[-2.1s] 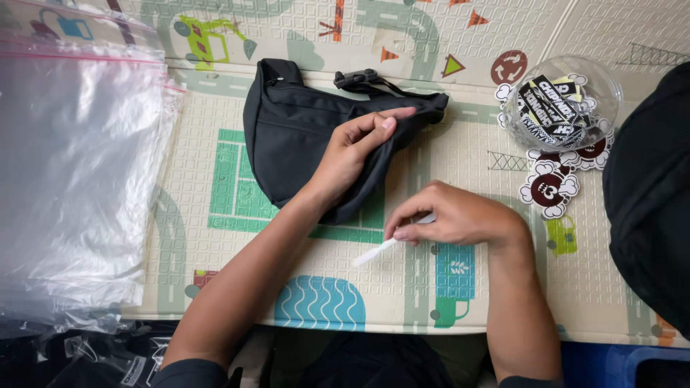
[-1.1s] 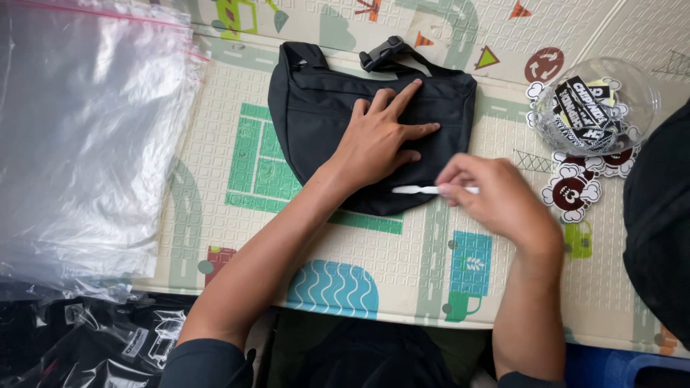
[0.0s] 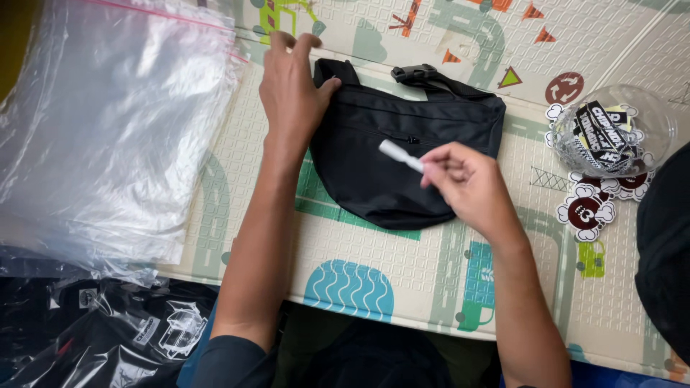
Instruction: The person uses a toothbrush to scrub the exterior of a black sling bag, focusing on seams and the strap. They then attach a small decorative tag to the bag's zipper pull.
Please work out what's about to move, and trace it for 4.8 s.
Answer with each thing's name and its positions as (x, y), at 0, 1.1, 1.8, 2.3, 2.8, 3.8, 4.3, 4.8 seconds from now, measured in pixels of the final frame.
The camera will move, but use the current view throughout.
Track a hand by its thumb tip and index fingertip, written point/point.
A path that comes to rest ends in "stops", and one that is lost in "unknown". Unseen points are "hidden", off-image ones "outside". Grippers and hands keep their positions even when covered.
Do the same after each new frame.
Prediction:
black sling bag: (401, 151) (357, 143) (434, 131) (462, 140) (411, 178) (407, 193) (394, 179) (383, 185)
white toothbrush: (420, 166) (517, 107) (587, 116) stops
left hand: (337, 83)/(315, 48) (283, 32)/outside (476, 178)/(517, 148) (450, 120)/(441, 76) (411, 146)/(400, 117) (387, 127)/(398, 102) (320, 88)/(322, 56) (415, 112)/(428, 93)
right hand: (425, 169)/(422, 164) (502, 120)/(510, 110) (510, 144)/(463, 134) (532, 140)/(561, 116) (489, 172)/(487, 169) (477, 150)/(473, 139) (541, 133)/(530, 111) (472, 145)/(464, 128)

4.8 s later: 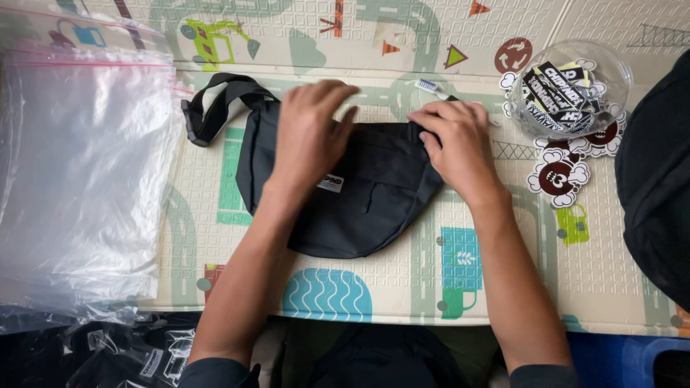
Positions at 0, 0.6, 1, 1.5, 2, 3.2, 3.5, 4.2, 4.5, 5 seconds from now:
black sling bag: (340, 189) (347, 193) (349, 194) (346, 193) (351, 185) (351, 191) (359, 194) (373, 197) (356, 193) (355, 198)
left hand: (353, 112)/(360, 93) (388, 122)/(387, 110) (399, 138)/(400, 109) (387, 141)/(383, 140) (362, 112)/(359, 125) (318, 121)/(310, 82) (213, 68)/(217, 56) (147, 55)/(143, 45) (144, 96)/(103, 75) (120, 68)/(105, 59)
right hand: (424, 135)/(411, 118) (419, 114)/(417, 104) (422, 111)/(417, 104) (388, 150)/(396, 115) (398, 137)/(414, 101) (437, 130)/(434, 103) (444, 124)/(437, 119) (491, 106)/(486, 100) (512, 89)/(515, 74) (465, 98)/(453, 99)

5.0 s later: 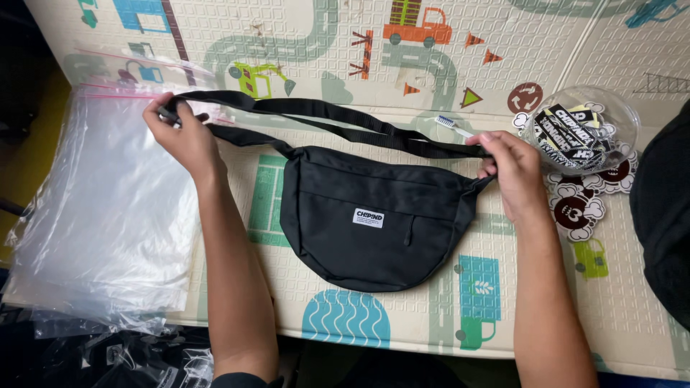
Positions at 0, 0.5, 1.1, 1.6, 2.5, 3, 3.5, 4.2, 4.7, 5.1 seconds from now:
left hand: (176, 102)/(164, 94) (327, 144)/(328, 103) (355, 158)/(363, 140) (348, 154)/(353, 150) (342, 146)/(339, 142) (340, 143)/(335, 113) (354, 141)/(350, 127) (369, 169)/(370, 165) (387, 161)/(384, 156) (397, 166)/(393, 159)
right hand: (483, 135)/(471, 135) (419, 170)/(430, 140) (416, 154)/(401, 151) (365, 115)/(339, 122) (412, 158)/(426, 152) (424, 152)/(426, 122) (420, 165)/(409, 131) (405, 157)/(403, 142) (416, 172)/(408, 161) (391, 213)/(421, 225)

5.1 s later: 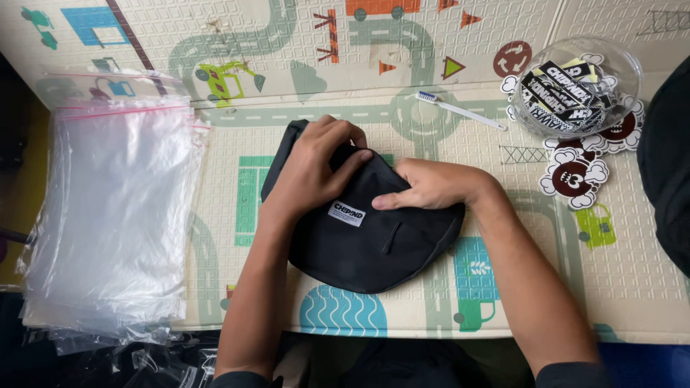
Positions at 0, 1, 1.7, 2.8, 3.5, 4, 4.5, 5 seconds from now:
black sling bag: (364, 219) (345, 182) (339, 186) (341, 188) (339, 187) (341, 187) (358, 185) (359, 184)
left hand: (367, 153)/(361, 146) (383, 153)/(390, 117) (413, 140)/(413, 132) (416, 150)/(414, 138) (410, 141)/(408, 135) (425, 141)/(413, 138) (447, 142)/(439, 145) (450, 151)/(441, 151)
right hand: (372, 201)/(405, 210) (414, 119)/(412, 114) (424, 129)/(425, 134) (426, 134)/(423, 126) (420, 133)/(422, 127) (412, 123)/(408, 111) (581, 88)/(576, 82) (587, 117)/(575, 117)

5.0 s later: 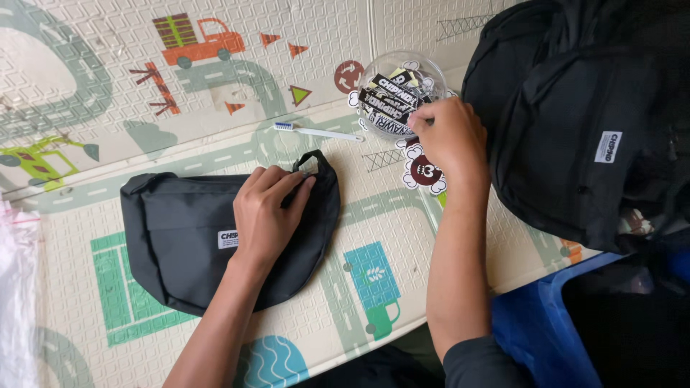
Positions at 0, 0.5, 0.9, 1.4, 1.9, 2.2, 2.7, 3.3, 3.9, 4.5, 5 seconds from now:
thin white tag string: hidden hidden (346, 113) (341, 129) (307, 140) (296, 143) (278, 165) (299, 169) stops
left hand: (310, 178)/(304, 180) (293, 174)/(293, 175) (273, 168)/(272, 169) (270, 166)/(270, 168) (262, 167)/(267, 166) (260, 167)/(266, 164) (268, 171)/(266, 164) (264, 167)/(268, 163) stops
right hand: (418, 119)/(411, 120) (403, 67)/(424, 22) (352, 89)/(350, 81) (352, 106)/(338, 97) (281, 145)/(278, 135) (286, 144)/(269, 136) (277, 171)/(268, 159) (290, 153)/(291, 156) (289, 154)/(292, 156) (290, 151)/(293, 155) (291, 164)/(280, 161)

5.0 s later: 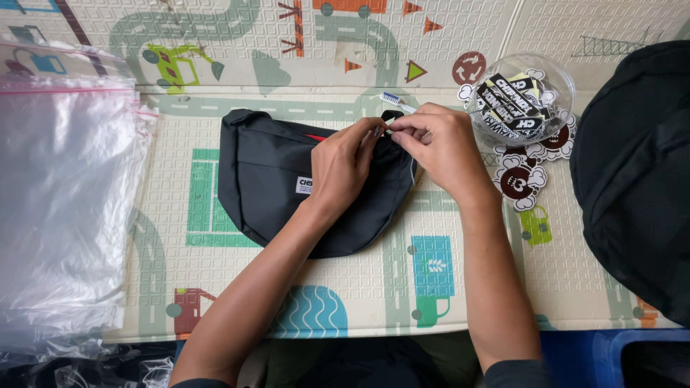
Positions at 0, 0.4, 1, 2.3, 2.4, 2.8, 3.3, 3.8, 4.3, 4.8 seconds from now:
thin white tag string: (401, 141) (400, 141) (397, 136) (384, 126) stops
left hand: (374, 130)/(384, 128) (373, 131)/(385, 128) (377, 131)/(385, 130) (364, 118)/(371, 112) (363, 117)/(371, 111) (358, 114)/(368, 112) (358, 113)/(366, 115) (363, 118)/(371, 116) (363, 118)/(369, 113) (370, 133)/(373, 116)
right hand: (398, 134)/(391, 128) (396, 130)/(394, 130) (392, 134)/(393, 135) (383, 127)/(379, 120) (386, 121)/(381, 114) (383, 117)/(378, 102) (378, 120)/(374, 104) (385, 125)/(378, 96) (382, 127)/(377, 96) (381, 126)/(378, 103)

